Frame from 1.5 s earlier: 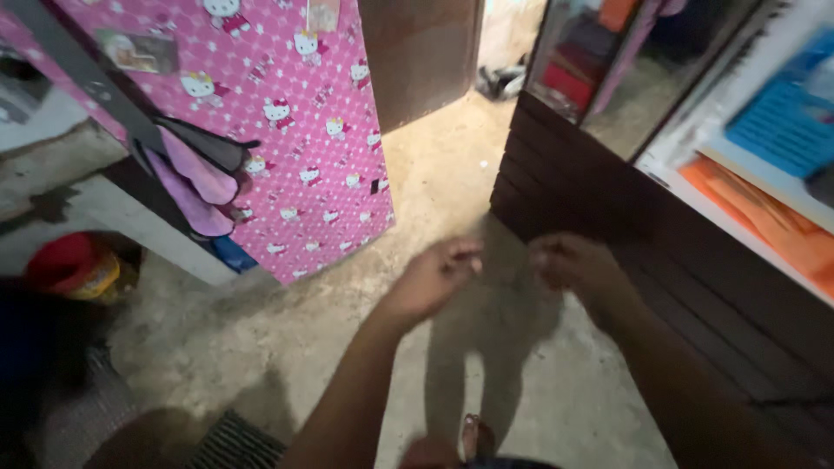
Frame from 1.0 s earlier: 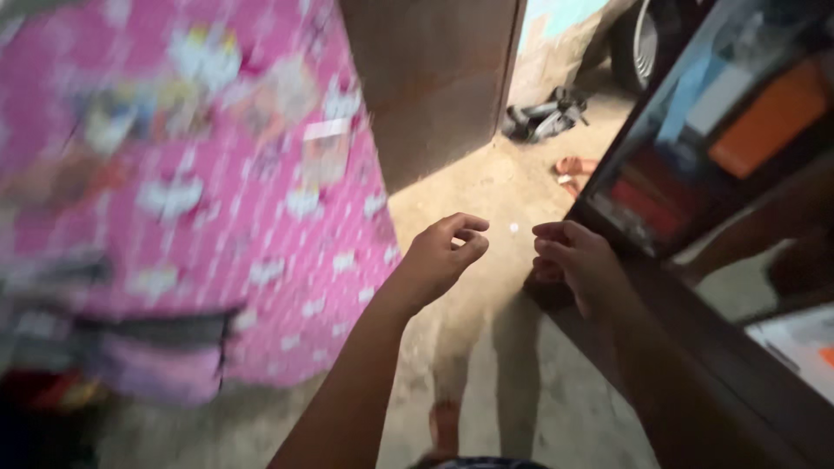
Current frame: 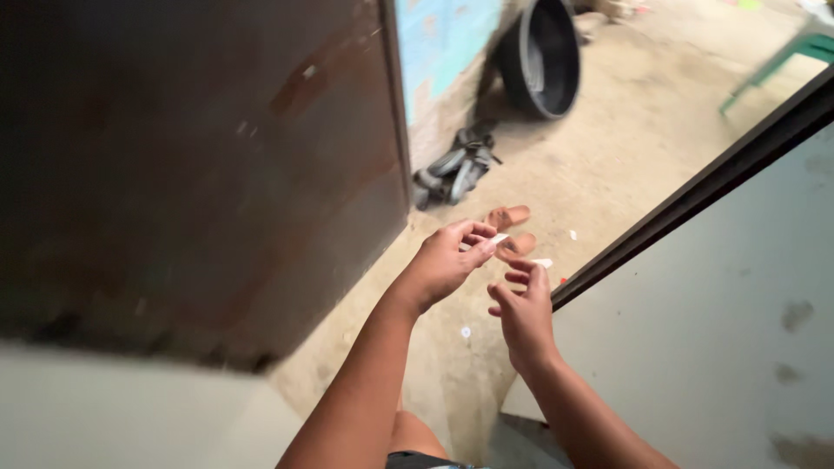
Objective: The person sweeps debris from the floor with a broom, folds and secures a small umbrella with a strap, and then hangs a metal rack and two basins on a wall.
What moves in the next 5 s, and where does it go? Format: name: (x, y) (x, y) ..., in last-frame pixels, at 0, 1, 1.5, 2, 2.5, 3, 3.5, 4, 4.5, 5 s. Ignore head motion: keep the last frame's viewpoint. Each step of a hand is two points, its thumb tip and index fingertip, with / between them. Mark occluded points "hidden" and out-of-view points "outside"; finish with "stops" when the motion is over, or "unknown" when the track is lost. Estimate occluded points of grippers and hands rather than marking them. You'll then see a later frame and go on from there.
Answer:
left hand: (492, 244)/(492, 235) (508, 35)/(512, 39) outside (483, 10)/(477, 18) (468, 61)/(459, 66) (473, 88)/(464, 91) (470, 111)/(462, 114) (459, 185)/(447, 183) (460, 190)/(444, 184) (457, 171)/(443, 164)
right hand: (493, 284)/(510, 263) (568, 69)/(567, 76) outside/(538, 13) (506, 18)/(500, 21) (486, 41)/(474, 45) (500, 48)/(493, 53) (499, 88)/(493, 92) (459, 167)/(451, 158) (453, 163)/(444, 153) (457, 140)/(446, 134)

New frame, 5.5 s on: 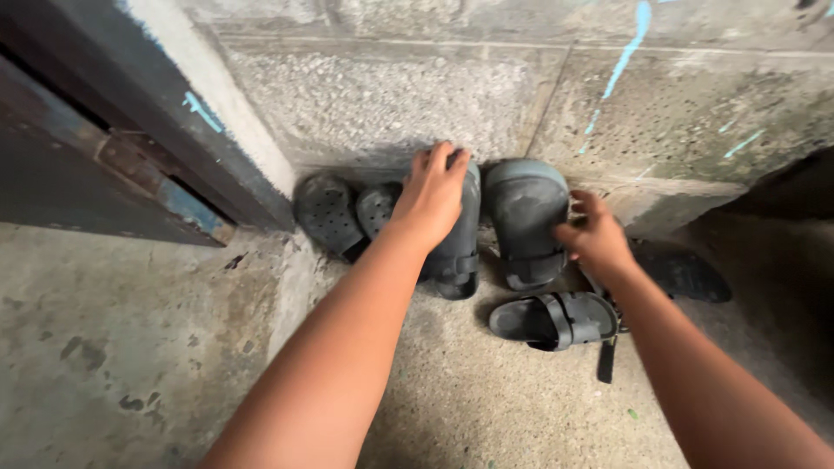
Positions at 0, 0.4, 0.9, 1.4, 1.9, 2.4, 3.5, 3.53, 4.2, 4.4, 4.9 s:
large dark clog with blue-gray sole: (456, 237) (457, 235) (442, 217) stops
small black two-strap slide sandal: (554, 320) (554, 320) (554, 320) (563, 371) (356, 303) (334, 266) stops
black sandal with yellow-striped straps: (608, 264) (608, 264) (608, 264) (608, 264) (608, 264) (608, 264) (608, 264) (626, 265) (628, 237) stops
black sandal with yellow-striped straps: (680, 271) (680, 271) (680, 271) (680, 271) (680, 271) (680, 271) (668, 277) (664, 275) (657, 233) (649, 227) (647, 232)
left hand: (453, 198)/(470, 155) (460, 213)/(457, 166) (535, 238)/(543, 223) (450, 267)/(450, 251) (343, 241)/(341, 237) (431, 249)/(432, 238) (582, 252)/(577, 236) (583, 251)/(579, 237) (582, 213)/(592, 200) (582, 213)/(587, 190) (597, 225)/(609, 207)
right hand: (555, 228)/(570, 192) (523, 243)/(556, 220) (612, 307)/(603, 304) (547, 334)/(552, 329) (370, 285)/(372, 278) (448, 257)/(442, 245) (687, 285)/(687, 285) (687, 284)/(690, 283) (638, 243)/(664, 229) (602, 247)/(630, 223) (626, 237)/(649, 222)

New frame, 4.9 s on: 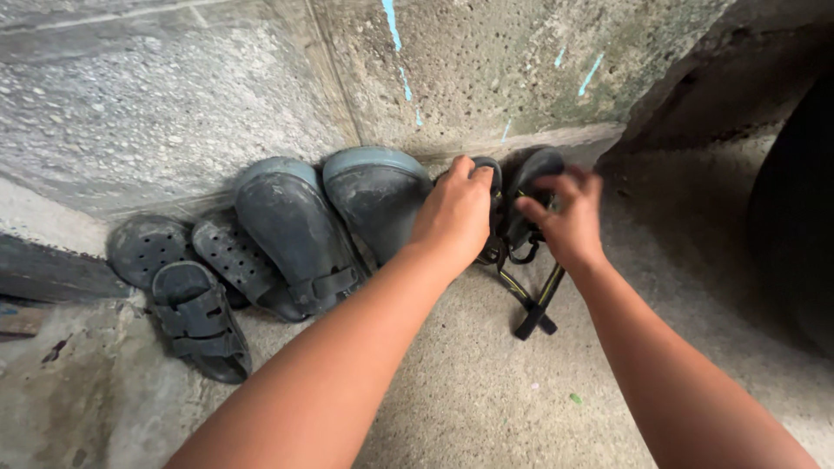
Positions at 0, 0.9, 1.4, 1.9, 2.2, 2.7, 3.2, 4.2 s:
black sandal with yellow-striped straps: (485, 206) outside hidden hidden hidden hidden hidden hidden
black sandal with yellow-striped straps: (532, 193) outside hidden hidden hidden hidden hidden hidden
black plastic basin: (798, 221) (798, 221) outside outside outside hidden hidden hidden
left hand: (475, 197)/(485, 174) outside outside outside outside unknown
right hand: (524, 202)/(544, 181) outside unknown

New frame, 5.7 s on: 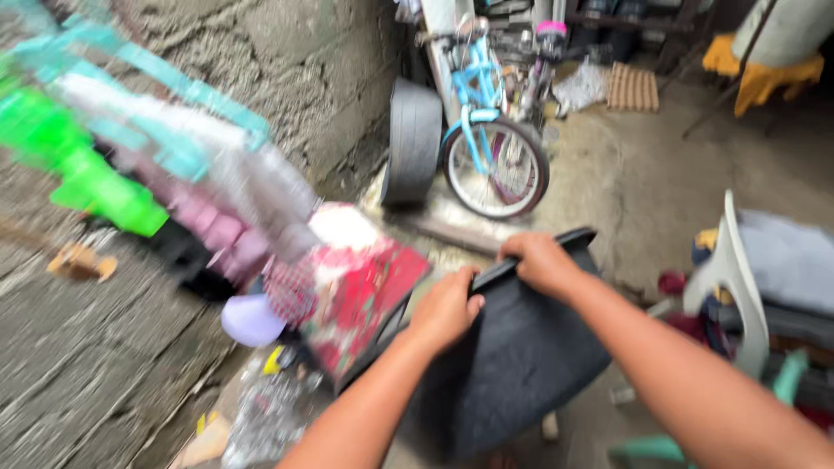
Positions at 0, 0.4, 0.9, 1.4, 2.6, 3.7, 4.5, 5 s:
black plastic basin: (502, 352) (512, 245) (475, 178) (444, 159) (445, 135) (497, 134) (484, 162) (470, 155)
left hand: (482, 301)/(475, 273) (487, 192)/(478, 184) (445, 153)/(432, 152) (403, 145)/(388, 147) (407, 125)/(393, 133) (476, 127)/(459, 131) (464, 161)/(458, 160) (459, 156)/(451, 153)
right hand: (522, 262)/(503, 255) (510, 170)/(496, 167) (497, 126)/(489, 120) (455, 116)/(449, 115) (418, 104)/(408, 104) (454, 118)/(449, 121) (404, 110)/(396, 115) (392, 120)/(387, 124)

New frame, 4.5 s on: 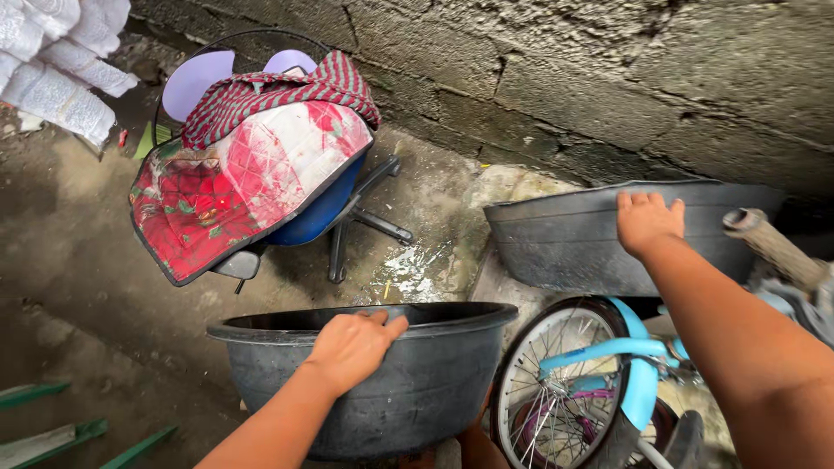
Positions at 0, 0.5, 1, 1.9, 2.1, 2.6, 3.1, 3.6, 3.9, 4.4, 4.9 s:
black plastic basin: (365, 378) (400, 351) (426, 337) (557, 226) (576, 200) (625, 165) (685, 135) (703, 151) (722, 127) (779, 55) (726, 120)
gray plastic basin: (619, 241) (619, 245) (567, 225) (500, 157) (480, 148) (543, 99) (565, 94) (573, 103) (577, 84) outside (589, 59)
left hand: (377, 338)/(391, 327) (401, 329)/(421, 314) (434, 302)/(449, 294) (553, 167)/(568, 161) (584, 143)/(602, 128) (700, 99)/(731, 83) (784, 65)/(792, 52) (825, 77)/(830, 68) (824, 61)/outside outside outside
right hand: (632, 217)/(626, 201) (615, 196)/(613, 187) (579, 160)/(572, 157) (580, 128)/(577, 123) (609, 127)/(607, 122) (718, 97)/(722, 110) outside outside outside outside outside

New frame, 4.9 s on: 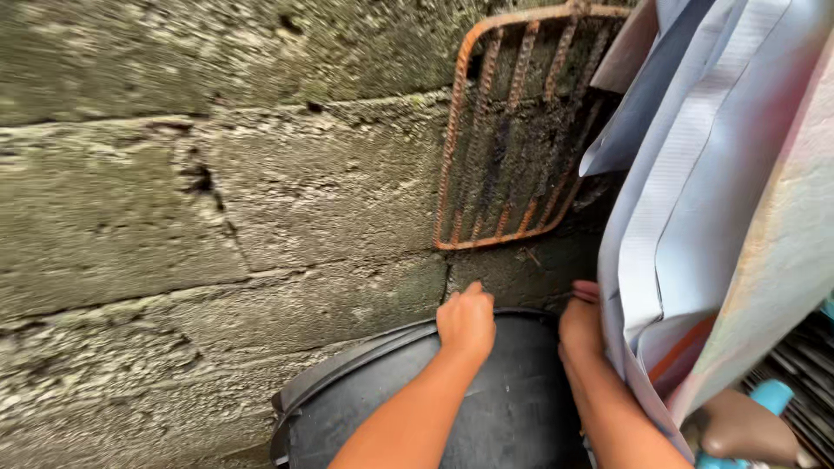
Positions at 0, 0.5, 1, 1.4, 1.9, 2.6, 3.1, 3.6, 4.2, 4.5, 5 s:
black plastic basin: (450, 404) (459, 401) (453, 406) (458, 378) (464, 369) (462, 369) (457, 372) (457, 382) (454, 416) (472, 407) (425, 443)
gray plastic basin: (345, 367) (360, 370) (370, 330) (370, 310) (373, 296) (371, 298) (404, 286) (393, 299) (374, 320) (381, 315) (339, 344)
left hand: (479, 308)/(484, 306) (469, 315)/(474, 311) (519, 279)/(516, 280) (519, 267)/(522, 266) (525, 264)/(525, 264) (523, 265)/(525, 261) (535, 270)/(534, 268) (525, 268)/(530, 263) (333, 345)/(337, 333) (262, 437)/(259, 435) outside
right hand: (572, 298)/(572, 281) (509, 310)/(507, 321) (550, 283)/(551, 280) (555, 289)/(551, 276) (552, 284)/(553, 271) (553, 284)/(550, 268) (561, 271)/(572, 257) (537, 162)/(547, 171) (421, 277)/(428, 272) (378, 342)/(381, 329) outside

